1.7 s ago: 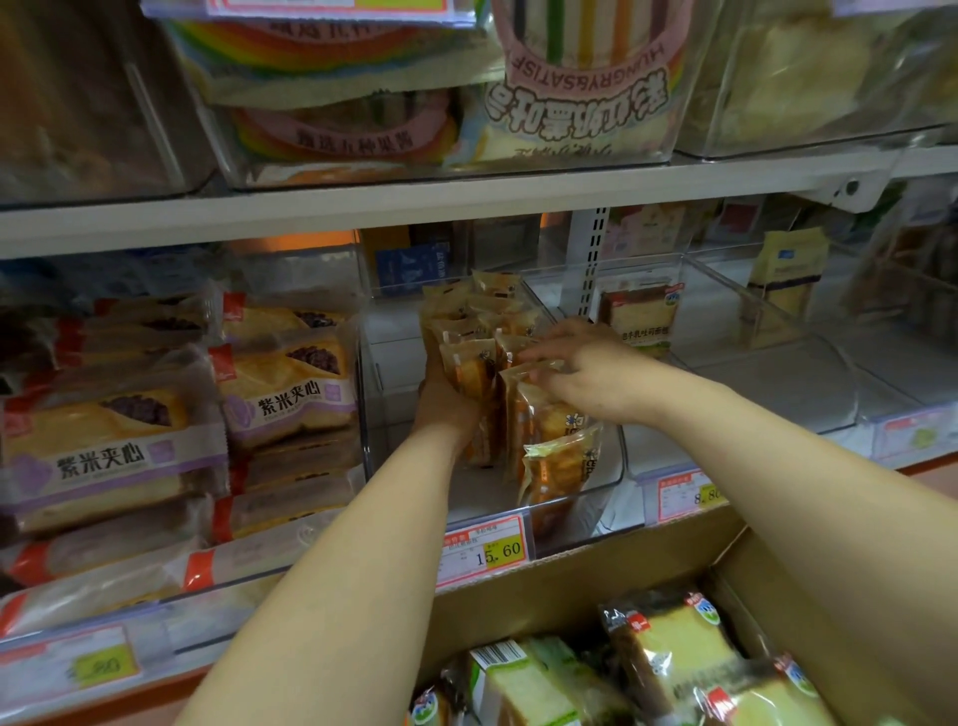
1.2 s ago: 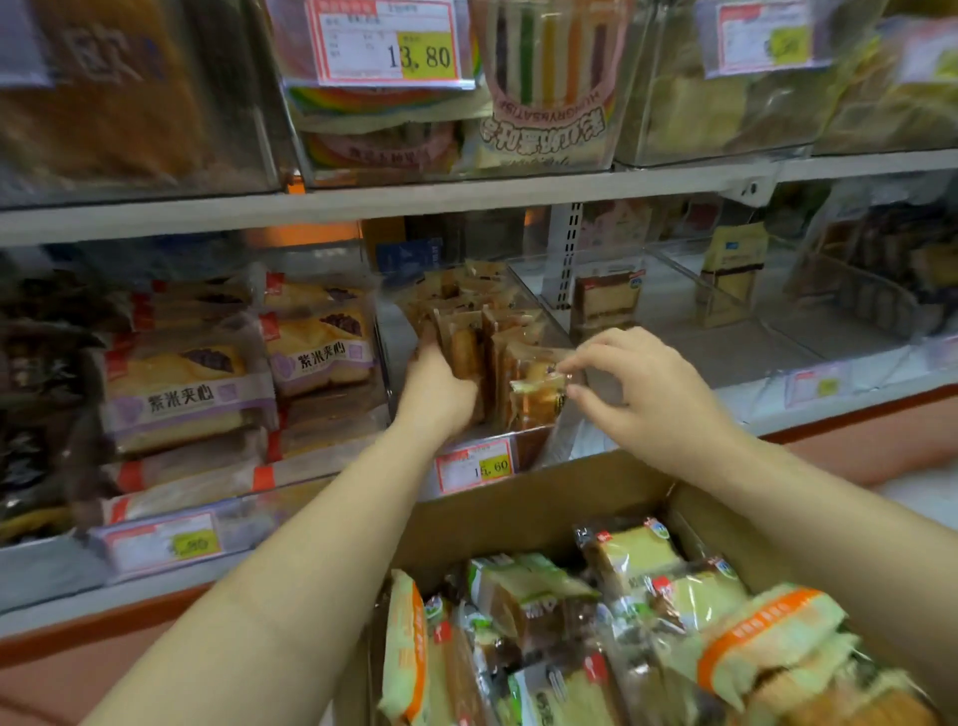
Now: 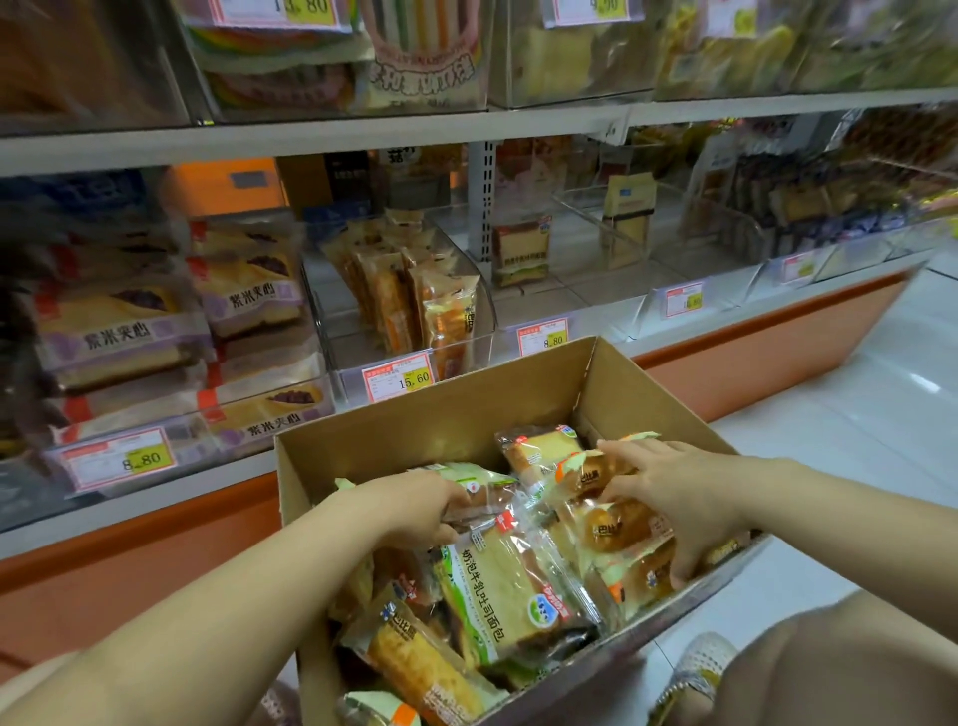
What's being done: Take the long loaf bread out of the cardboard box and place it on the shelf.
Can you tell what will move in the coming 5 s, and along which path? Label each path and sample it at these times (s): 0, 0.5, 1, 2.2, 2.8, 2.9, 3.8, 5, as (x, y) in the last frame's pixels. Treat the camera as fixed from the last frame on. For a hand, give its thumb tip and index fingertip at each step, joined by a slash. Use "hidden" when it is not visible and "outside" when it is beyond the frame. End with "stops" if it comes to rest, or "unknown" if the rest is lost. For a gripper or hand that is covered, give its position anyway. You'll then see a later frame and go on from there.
long loaf in clear and orange wrapper: (611, 522) (605, 515) (599, 506) (399, 303) (403, 317) (400, 316) (396, 302) (396, 302)
long loaf in clear and orange wrapper: (599, 466) (599, 466) (599, 466) (599, 466) (599, 466) (599, 466) (493, 325) (409, 336)
left hand: (463, 527)/(475, 490) (465, 518)/(478, 476) (475, 508)/(486, 467) (383, 307)/(368, 267) (399, 319)/(373, 287) (397, 321)/(369, 289) (383, 330)/(394, 294) (415, 339)/(390, 327)

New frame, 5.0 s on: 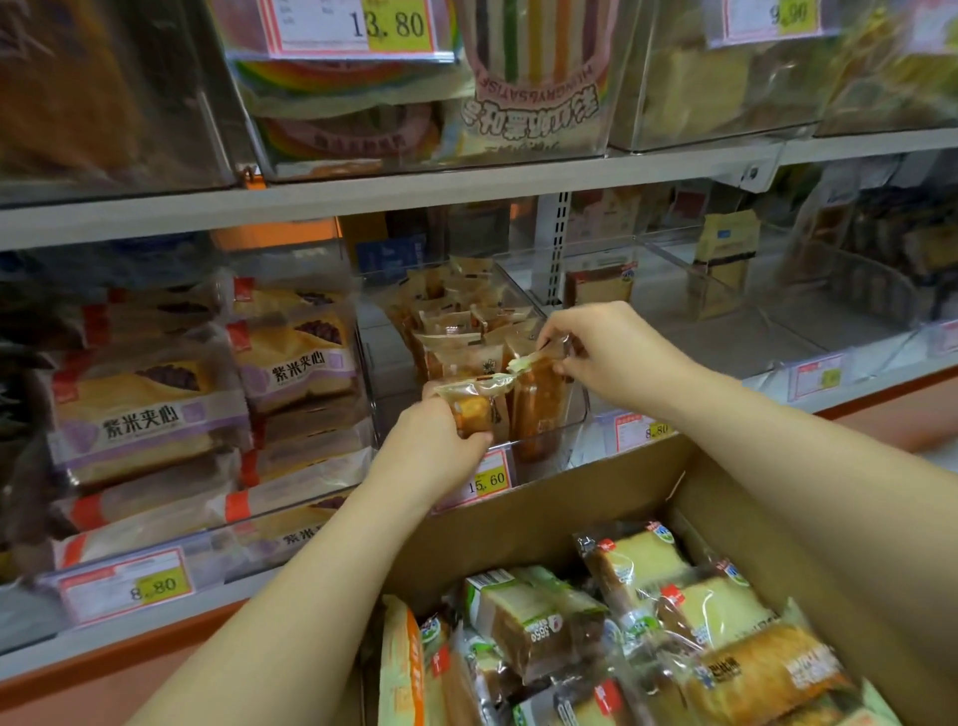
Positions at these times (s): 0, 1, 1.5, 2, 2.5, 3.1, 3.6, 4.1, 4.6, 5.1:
long loaf in clear and orange wrapper: (476, 416) (497, 422) (488, 422) stops
long loaf in clear and orange wrapper: (756, 671) (756, 671) (718, 672) (646, 552) (404, 477) (370, 476) (431, 449) (391, 471) (422, 493) (441, 508)
long loaf in clear and orange wrapper: outside outside outside outside outside (471, 624) (545, 458) (446, 478) (474, 510) (495, 560)
left hand: (487, 428)/(455, 407) (489, 406)/(474, 347) (549, 544)/(557, 509) (619, 596)/(617, 538) (422, 537)/(379, 444) (367, 520)/(344, 431) (420, 470)/(389, 408) (458, 538)/(405, 408) (479, 563)/(415, 415) (504, 645)/(447, 443)
right hand: (555, 359)/(535, 339) (590, 423)/(570, 401) (768, 720)/(695, 637) (621, 593)/(656, 550) (449, 637)/(455, 570) (460, 679)/(475, 640) (588, 557)/(620, 517) (455, 581)/(455, 493) (475, 596)/(464, 520) (480, 657)/(436, 529)

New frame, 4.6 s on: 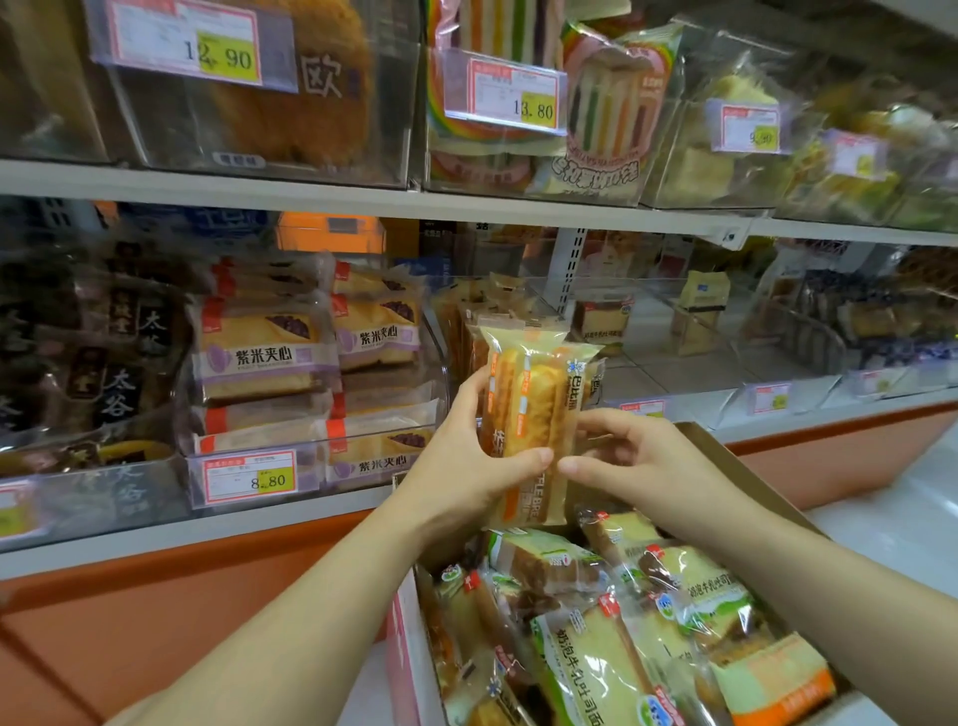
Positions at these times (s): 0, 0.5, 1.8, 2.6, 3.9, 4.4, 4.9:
long loaf in clear and orange wrapper: (504, 412) (536, 410) (511, 255) (471, 248) (439, 287) hidden hidden
long loaf in clear and orange wrapper: (540, 427) (564, 449) (504, 312) (469, 291) (436, 315) (448, 323) (442, 329)
left hand: (549, 454)/(501, 360) (570, 497)/(535, 370) (456, 332)/(442, 280) (437, 318)/(423, 277) (445, 314)/(422, 274) (452, 314)/(447, 294) (434, 309)/(418, 298)
right hand: (551, 466)/(545, 419) (565, 486)/(549, 399) (519, 334)/(523, 296) (481, 312)/(479, 274) (432, 331)/(414, 281) (461, 285)/(455, 281) (492, 287)/(480, 289)

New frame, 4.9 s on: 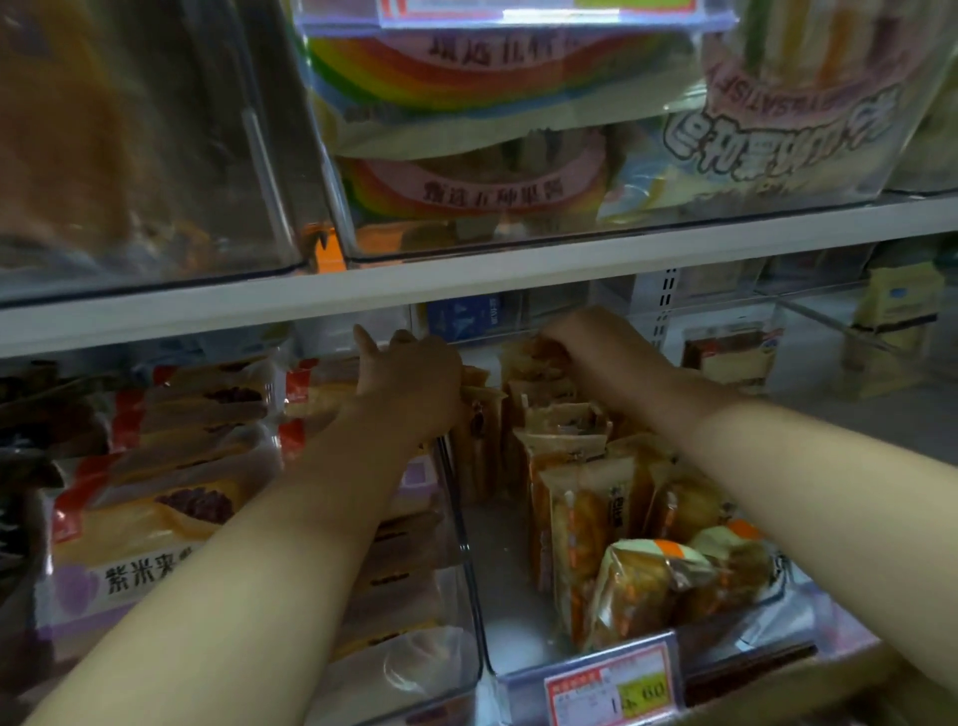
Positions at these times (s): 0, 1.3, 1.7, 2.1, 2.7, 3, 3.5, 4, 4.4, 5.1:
left hand: (465, 401)/(442, 381) (440, 382)/(438, 357) (506, 407)/(497, 368) outside outside outside outside outside outside/(478, 711) outside
right hand: (553, 354)/(534, 358) (510, 413)/(530, 406) (576, 475)/(555, 441) outside outside outside outside outside unknown

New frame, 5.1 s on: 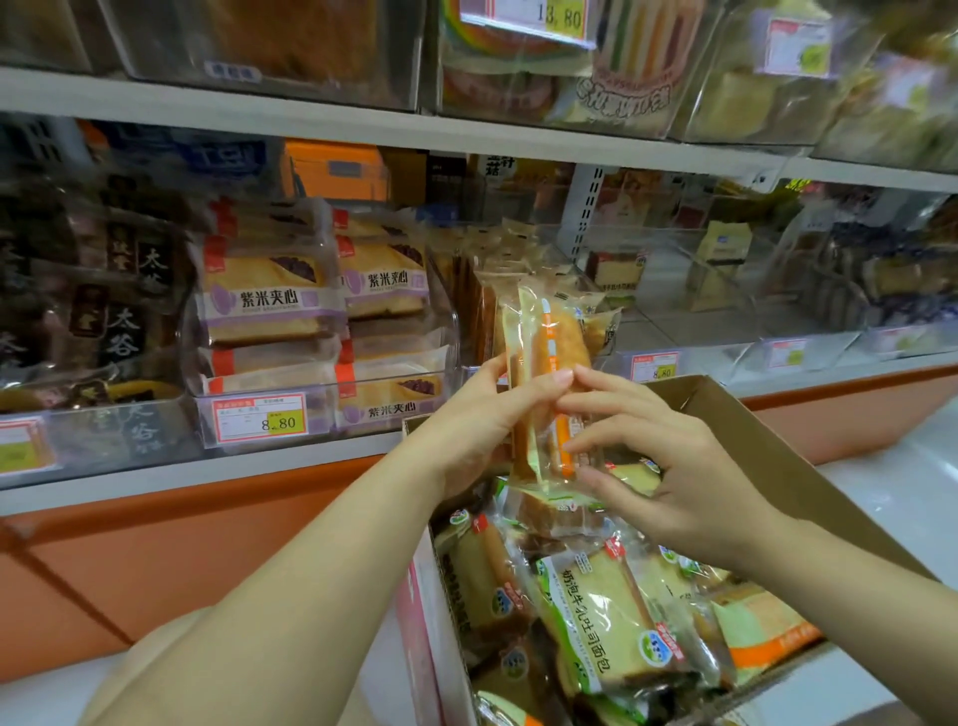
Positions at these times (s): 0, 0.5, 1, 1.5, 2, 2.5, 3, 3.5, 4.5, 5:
long loaf in clear and orange wrapper: (524, 382) (531, 387) (537, 313) (504, 214) (495, 223) (461, 251) hidden hidden hidden hidden
long loaf in clear and orange wrapper: (558, 389) (556, 415) (564, 350) (511, 261) (504, 255) (466, 284) (464, 302) (466, 302) (467, 311) (467, 311)
left hand: (574, 382)/(546, 362) (570, 413)/(550, 335) (554, 385)/(539, 285) (458, 276)/(438, 224) (457, 292)/(438, 249) (449, 298)/(434, 259) (437, 298)/(430, 265) (448, 299)/(443, 270) (441, 379)/(454, 359) (450, 437)/(461, 415)
right hand: (572, 467)/(556, 448) (585, 406)/(555, 278) (553, 385)/(536, 278) (513, 279)/(541, 207) (514, 264)/(514, 201) (471, 289)/(439, 231) (454, 294)/(443, 228) (470, 291)/(454, 241) (525, 390)/(520, 384) (513, 669)/(473, 624)

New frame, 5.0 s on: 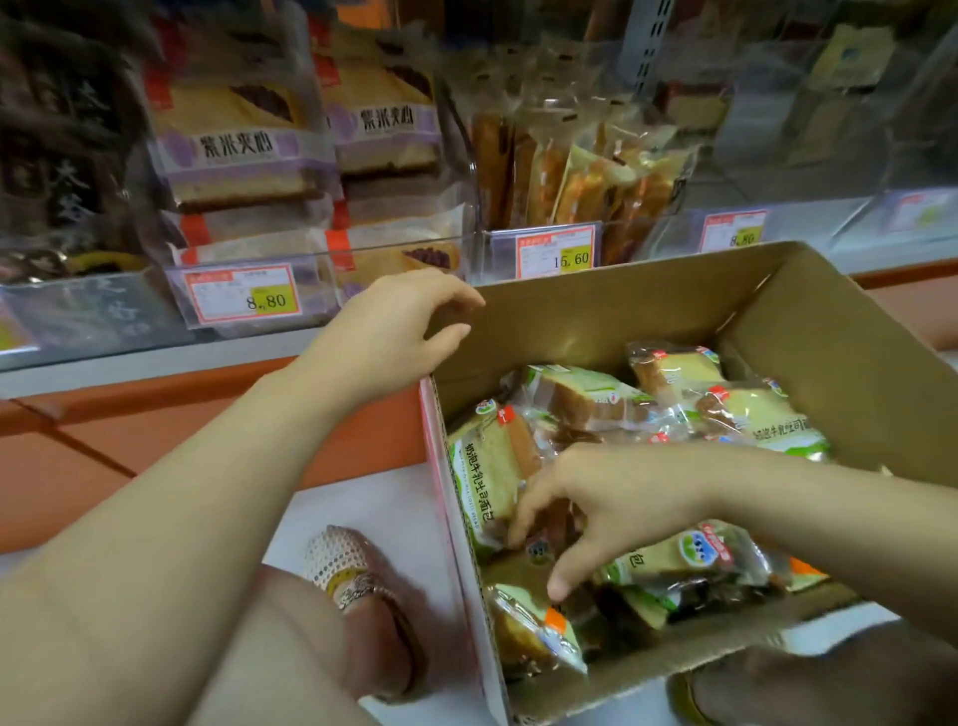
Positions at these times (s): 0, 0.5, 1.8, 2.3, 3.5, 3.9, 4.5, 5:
long loaf in clear and orange wrapper: (534, 629) (540, 552) (686, 313) (637, 278) (561, 279) (569, 319) (554, 282) (550, 142)
long loaf in clear and orange wrapper: (843, 530) (843, 530) (854, 499) (690, 398) (666, 356) (627, 424) (655, 362) (590, 196)
left hand: (466, 320)/(480, 294) (483, 305)/(494, 279) (685, 345)/(709, 264) (645, 305)/(656, 221) (628, 225)/(547, 211) (590, 270)/(582, 259) (595, 267)/(567, 211) (593, 156)/(577, 84)
right hand: (533, 571)/(492, 522) (582, 524)/(557, 500) (785, 497)/(768, 458) (756, 428)/(697, 416) (732, 335)/(654, 328) (650, 426)/(620, 366) (670, 356)/(669, 305) (605, 191)/(599, 91)

